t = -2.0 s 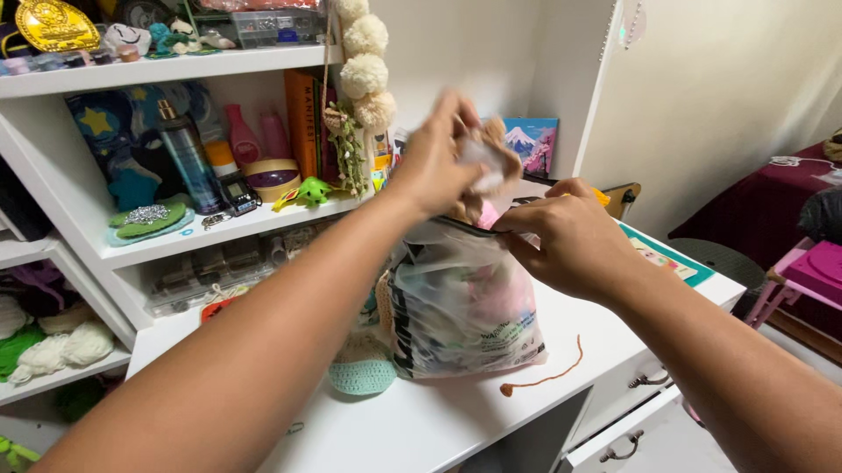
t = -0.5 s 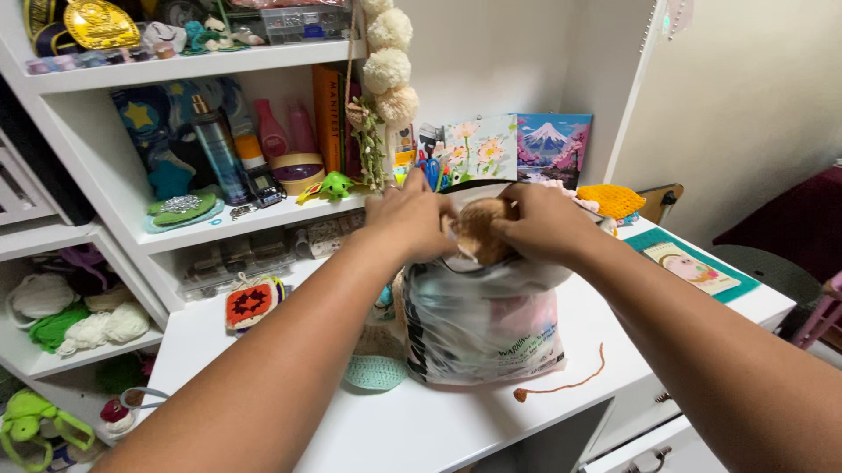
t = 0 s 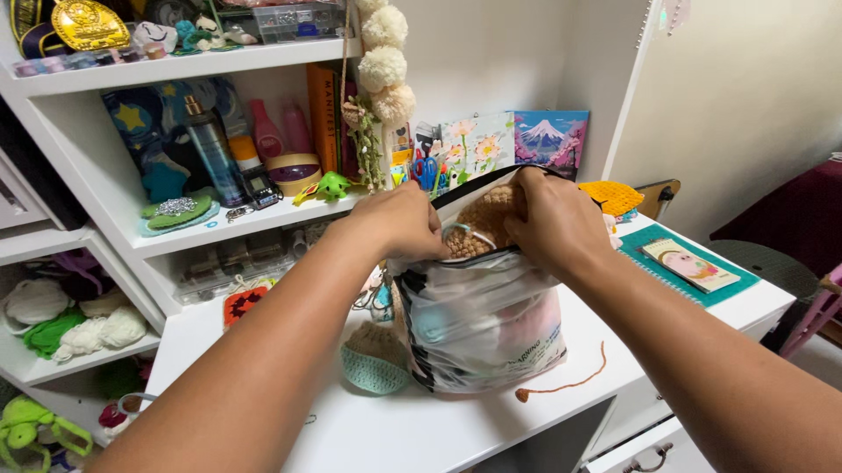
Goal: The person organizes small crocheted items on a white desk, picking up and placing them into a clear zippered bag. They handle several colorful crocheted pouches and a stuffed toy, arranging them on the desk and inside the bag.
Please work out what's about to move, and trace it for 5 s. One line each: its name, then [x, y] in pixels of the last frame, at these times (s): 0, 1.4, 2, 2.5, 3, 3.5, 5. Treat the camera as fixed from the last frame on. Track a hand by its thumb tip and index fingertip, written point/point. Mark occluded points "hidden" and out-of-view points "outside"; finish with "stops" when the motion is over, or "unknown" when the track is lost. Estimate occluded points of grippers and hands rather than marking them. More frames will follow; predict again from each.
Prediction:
translucent zippered bag: [482, 302] [485, 282] [607, 202] [628, 226] [621, 228] [594, 230] [595, 208]
tan crocheted piece: [482, 221] [506, 224] hidden hidden hidden hidden hidden
left hand: [441, 260]/[429, 249] [430, 200]/[420, 198] [556, 134]/[546, 131] [575, 179]/[580, 161] [560, 184]/[573, 157] [488, 254]/[478, 209] [415, 284]/[409, 251]
right hand: [510, 218]/[522, 189] [560, 192]/[556, 191] [683, 93]/[682, 91] [688, 183]/[665, 157] [673, 183]/[678, 165] [595, 212]/[594, 186] [681, 84]/[670, 79]

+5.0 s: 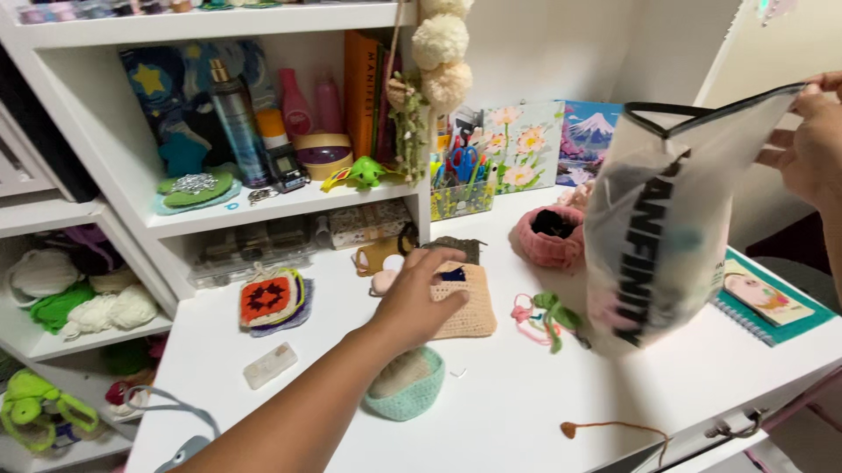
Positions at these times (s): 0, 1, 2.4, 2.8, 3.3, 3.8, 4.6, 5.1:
translucent zippered bag: [668, 223] [611, 292] [624, 289] stops
stack of crocheted squares with orange top: [272, 300] [272, 300] [272, 300] [283, 301] [298, 278] [396, 274] [478, 307] [453, 384]
blue speckled crocheted star coaster: [296, 314] [296, 314] [296, 314] [296, 314] hidden hidden [543, 310] [570, 301]
left hand: [468, 299]/[463, 260] [413, 346]/[411, 317] [279, 308]/[255, 275] [290, 306]/[253, 280] [311, 283]/[294, 257] [405, 273]/[393, 243] [468, 291]/[463, 275] [452, 370]/[439, 333]
right hand: [806, 88]/[790, 81] [544, 225]/[538, 201] [315, 313]/[320, 264] [300, 317]/[310, 274] [315, 287]/[345, 255] [420, 269]/[445, 261] [559, 297]/[544, 297] [618, 293]/[602, 293]

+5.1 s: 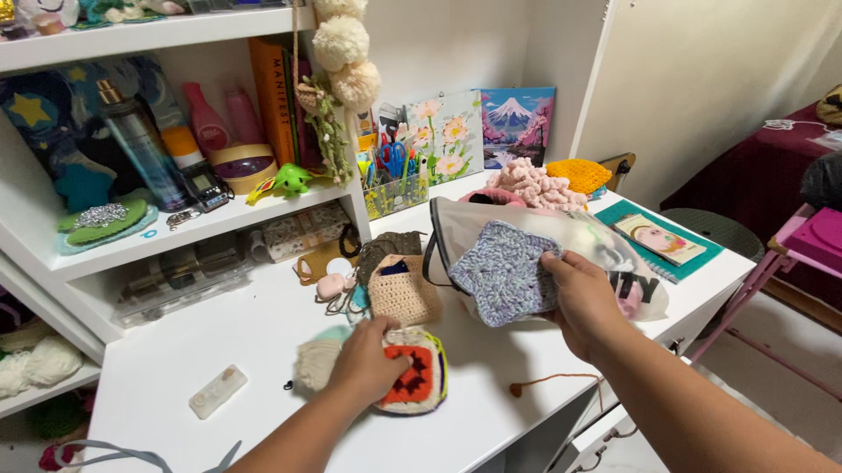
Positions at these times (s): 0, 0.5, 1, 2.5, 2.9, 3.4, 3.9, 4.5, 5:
blue speckled crocheted star coaster: [508, 272] [471, 272] [315, 277] [134, 230] [116, 223] [115, 230] [114, 236] [130, 219] [119, 223]
green crocheted coaster with silver piece: [103, 219] [103, 219] [103, 219] [148, 203] [140, 182] [132, 223] [163, 213] [195, 214] [174, 213]
teal crocheted star: [82, 187] [82, 187] [82, 187] [82, 187] [82, 187] [82, 187] hidden hidden [109, 178]
left hand: [409, 359]/[392, 325] [435, 266]/[430, 254] [286, 273]/[279, 262] [122, 223]/[133, 210] [119, 196]/[126, 188] [108, 249]/[116, 216] [126, 211]/[130, 185] [163, 219]/[133, 192] [108, 191]/[106, 156]
right hand: [547, 256]/[534, 259] [503, 250]/[502, 241] [345, 282]/[335, 253] [178, 233]/[179, 215] [150, 219]/[158, 211] [133, 202]/[142, 207] [174, 208]/[179, 194] [206, 208]/[209, 194] [186, 206]/[191, 193]

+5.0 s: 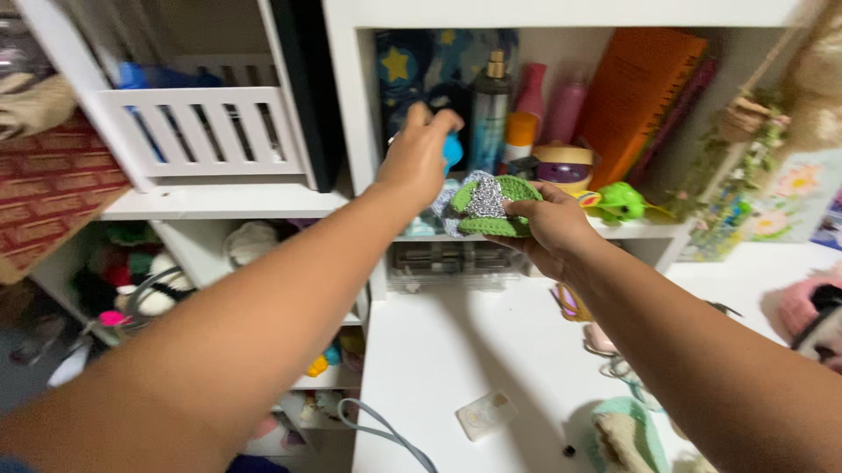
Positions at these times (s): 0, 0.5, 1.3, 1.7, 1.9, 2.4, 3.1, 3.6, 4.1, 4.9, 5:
blue speckled crocheted star coaster: [449, 204] hidden hidden [404, 203] stops
green crocheted coaster with silver piece: [493, 205] [438, 186] [446, 186] [438, 185] [441, 184] [449, 196] stops
teal crocheted star: [447, 150] [409, 146] [433, 129] [434, 136] [431, 138] [433, 145] stops
mint and cream crocheted pouch: [628, 439] [628, 439] [628, 439] [628, 439] [628, 439] [628, 439] [628, 439] [628, 439] [628, 439] [633, 461] [619, 449]
left hand: [439, 163]/[456, 127] [400, 168]/[414, 123] [422, 150]/[426, 152] [422, 140]/[423, 138] [420, 142]/[422, 139] [426, 155]/[428, 149] [465, 221]/[466, 172] [560, 318]/[554, 247] [611, 429]/[593, 352] [665, 460]/[626, 379] [633, 453]/[594, 374]
right hand: [508, 202]/[510, 186] [448, 183]/[453, 165] [427, 240]/[428, 199] [420, 250]/[426, 201] [421, 253]/[426, 200] [419, 252]/[430, 200] [524, 288]/[545, 236] [606, 343]/[633, 282] [667, 432]/[682, 362] outside/[782, 471] outside

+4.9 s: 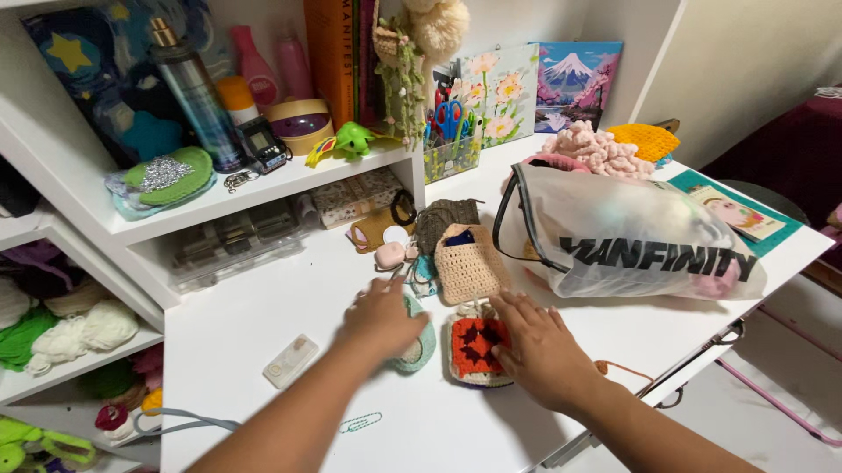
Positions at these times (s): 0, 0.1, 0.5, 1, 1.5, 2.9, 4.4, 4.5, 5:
translucent zippered bag: [625, 239] [625, 239] [625, 239] [625, 239] [625, 239] [651, 236] [492, 265] stops
mint and cream crocheted pouch: [413, 336] [408, 334] [418, 319] [478, 279] [476, 253] hidden [558, 260] stops
left hand: [428, 324]/[398, 279] [412, 331]/[382, 287] [418, 312]/[405, 291] [467, 253]/[463, 259] [475, 243]/[466, 231] [580, 250]/[573, 236] [372, 327]/[352, 269] [348, 337]/[328, 281] [275, 400]/[262, 347]
right hand: [496, 352]/[496, 295] [498, 354]/[496, 299] [468, 333]/[472, 293] [488, 268]/[489, 271] [529, 264]/[507, 234] [582, 290]/[571, 284] [395, 354]/[382, 288] [384, 374]/[361, 308] [306, 471]/[285, 426]

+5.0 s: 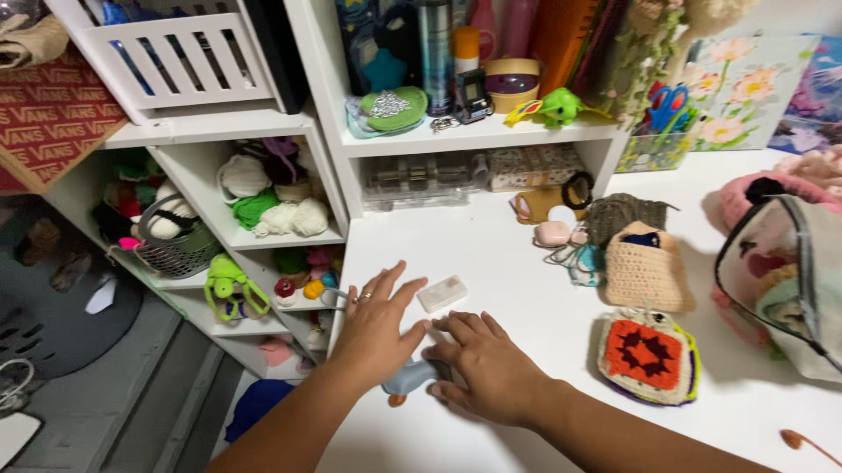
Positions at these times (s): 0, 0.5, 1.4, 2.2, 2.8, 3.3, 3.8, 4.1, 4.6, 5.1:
gray dachshund charm with strap: [414, 377] [440, 337] [497, 264] [505, 260] stops
teal paper clip: [497, 379] [497, 379] [497, 379] [495, 370] [492, 379] [590, 303] [745, 181] [751, 141] hidden hidden
left hand: [425, 325]/[424, 277] [397, 316]/[414, 292] [463, 223]/[459, 201] [448, 323]/[436, 260] [454, 303]/[445, 243] [524, 296]/[524, 243] [664, 249]/[665, 177] [730, 196]/[700, 136] [741, 176]/[698, 125] [738, 178]/[690, 131]
right hand: [437, 395]/[427, 350] [477, 360]/[478, 336] [523, 281]/[528, 260] [510, 388]/[521, 370] [514, 386]/[517, 382] [602, 315]/[604, 308] [752, 180]/[746, 183] [763, 146]/[750, 144] [725, 123]/[723, 117] [691, 131]/[688, 130]

